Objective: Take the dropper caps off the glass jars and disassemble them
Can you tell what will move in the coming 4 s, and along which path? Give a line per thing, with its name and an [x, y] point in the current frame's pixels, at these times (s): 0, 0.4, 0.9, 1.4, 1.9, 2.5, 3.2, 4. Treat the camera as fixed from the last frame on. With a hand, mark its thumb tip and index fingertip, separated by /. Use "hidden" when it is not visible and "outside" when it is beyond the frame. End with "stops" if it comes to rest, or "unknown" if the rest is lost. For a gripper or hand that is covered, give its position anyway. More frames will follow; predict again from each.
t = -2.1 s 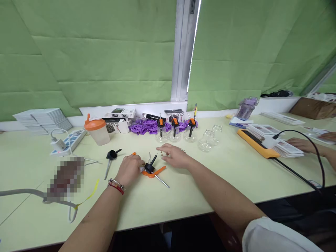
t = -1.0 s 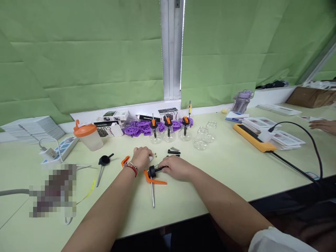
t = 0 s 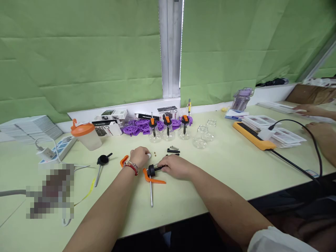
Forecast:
black cap with metal spout: [151, 170] [151, 171] [152, 168] [137, 170] [142, 189] [134, 185] [132, 161] [143, 150]
orange lever: [153, 180] [153, 180] [152, 178] [134, 188] [131, 206] [122, 205] [127, 182] [124, 165]
metal pin: hidden hidden hidden hidden hidden [136, 155] [138, 158] [142, 161]
left hand: [149, 155]/[150, 157] [149, 156]/[150, 157] [144, 154]/[142, 161] [142, 177]/[142, 172] [143, 198]/[145, 194] [130, 199]/[138, 183] [125, 178]/[128, 164] [117, 166]/[119, 163]
right hand: [163, 170]/[157, 170] [163, 170]/[157, 170] [163, 167]/[159, 169] [148, 173]/[151, 170] [136, 176]/[143, 177] [135, 155]/[135, 159] [136, 160]/[139, 166] [146, 152]/[147, 156]

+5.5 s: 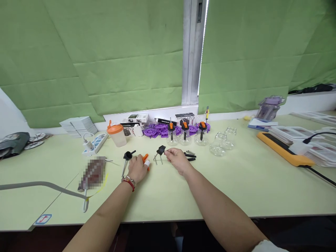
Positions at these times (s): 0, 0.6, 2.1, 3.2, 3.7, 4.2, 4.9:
black cap with metal spout: [161, 150] [163, 146] [129, 153] stops
clear glass jar: [201, 139] [201, 139] hidden [150, 194] [150, 192] [149, 192] [150, 188]
black cap with orange lever and spout: [202, 126] [202, 126] hidden [145, 164] stops
black plastic tube: [201, 136] [201, 136] hidden [150, 186] [150, 187] [149, 187] [149, 184]
left hand: [146, 161]/[143, 159] [152, 156]/[150, 147] [128, 159]/[127, 159] [151, 169]/[154, 157] [153, 168]/[155, 162] stops

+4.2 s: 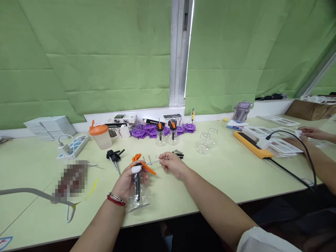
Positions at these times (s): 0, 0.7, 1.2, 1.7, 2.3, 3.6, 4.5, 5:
clear glass jar: [139, 195] [139, 190] [137, 185] [137, 184] [149, 169] [153, 170] [151, 168] [200, 151]
black cap with orange lever and spout: [137, 167] [137, 165] [127, 168] [125, 164] [130, 168] [135, 170] [133, 169] [128, 169]
black plastic tube: [138, 190] [138, 187] [135, 180] [134, 179] [149, 168] [150, 170] [149, 168] [144, 164]
left hand: [142, 168]/[145, 162] [141, 166]/[144, 161] [130, 162]/[134, 160] [126, 160]/[132, 159] [132, 158]/[132, 159] [136, 159]/[136, 166] [132, 158]/[134, 167] [126, 157]/[128, 165]
right hand: [157, 157]/[161, 160] [161, 157]/[163, 158] [163, 161]/[162, 163] [164, 161]/[162, 164] [154, 161]/[155, 164] [157, 164]/[155, 156] [155, 172]/[154, 158] [196, 155]/[203, 142]

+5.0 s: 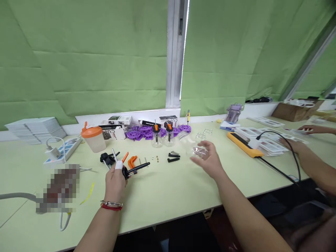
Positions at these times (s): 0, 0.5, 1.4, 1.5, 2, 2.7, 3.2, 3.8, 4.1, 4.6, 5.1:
clear glass jar: [197, 152] [203, 151] [195, 144] stops
black cap with orange lever and spout: [125, 172] [128, 172] [140, 177] [140, 176] [143, 168] stops
black plastic tube: [141, 167] [145, 168] [150, 177] [151, 175] [154, 167] [155, 166] stops
left hand: [122, 160]/[124, 168] [126, 162]/[127, 169] [140, 165]/[142, 172] [139, 165]/[142, 167] [144, 167]/[145, 164] [149, 169]/[149, 171] [149, 169]/[149, 174] [148, 169]/[149, 173] [148, 169]/[148, 175] stops
right hand: [193, 156]/[200, 142] [199, 157]/[209, 150] [155, 181]/[146, 175] [156, 175]/[147, 172] [156, 166]/[154, 162] [158, 168]/[155, 163] [157, 168]/[154, 165] [156, 168]/[154, 165] [156, 168]/[155, 165] stops

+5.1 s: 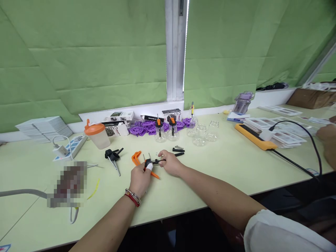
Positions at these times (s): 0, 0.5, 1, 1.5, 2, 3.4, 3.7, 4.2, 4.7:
black cap with orange lever and spout: [149, 164] [148, 167] [149, 170] [149, 170] [149, 169] [143, 166] [146, 168] [142, 166] [142, 166]
black plastic tube: [160, 161] [166, 165] [171, 166] [171, 166] [171, 166] [175, 159] [176, 157] [176, 160] [180, 157]
left hand: [151, 165]/[150, 171] [152, 167]/[147, 162] [151, 170]/[148, 168] [152, 170]/[148, 168] [151, 171]/[148, 168] [144, 165]/[140, 162] [149, 167]/[149, 163] [169, 163]/[170, 166] [164, 163]/[165, 165]
right hand: [160, 163]/[158, 158] [165, 168]/[164, 166] [172, 154]/[170, 157] [175, 151]/[172, 153] [157, 157]/[156, 158] [177, 162]/[177, 161] [178, 155]/[177, 156] [180, 158]/[178, 158] [183, 159]/[182, 157]

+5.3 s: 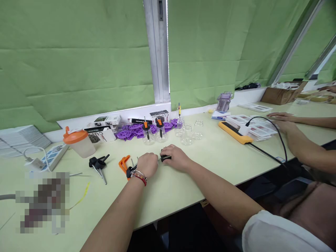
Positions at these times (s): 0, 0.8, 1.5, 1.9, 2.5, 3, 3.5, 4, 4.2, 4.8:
small metal spring: hidden [162, 145] [164, 143] [168, 146] [166, 147] [167, 149] [166, 148] [167, 146] stops
left hand: [154, 161]/[155, 164] [154, 163]/[155, 166] [153, 163]/[154, 166] [136, 154]/[139, 156] [138, 155]/[140, 158] stops
right hand: [164, 162]/[160, 157] [162, 146]/[158, 145] [163, 144]/[162, 141] [170, 146]/[167, 143] [167, 147]/[165, 146] [167, 149]/[168, 149] [167, 149]/[168, 150] [168, 147]/[169, 146] stops

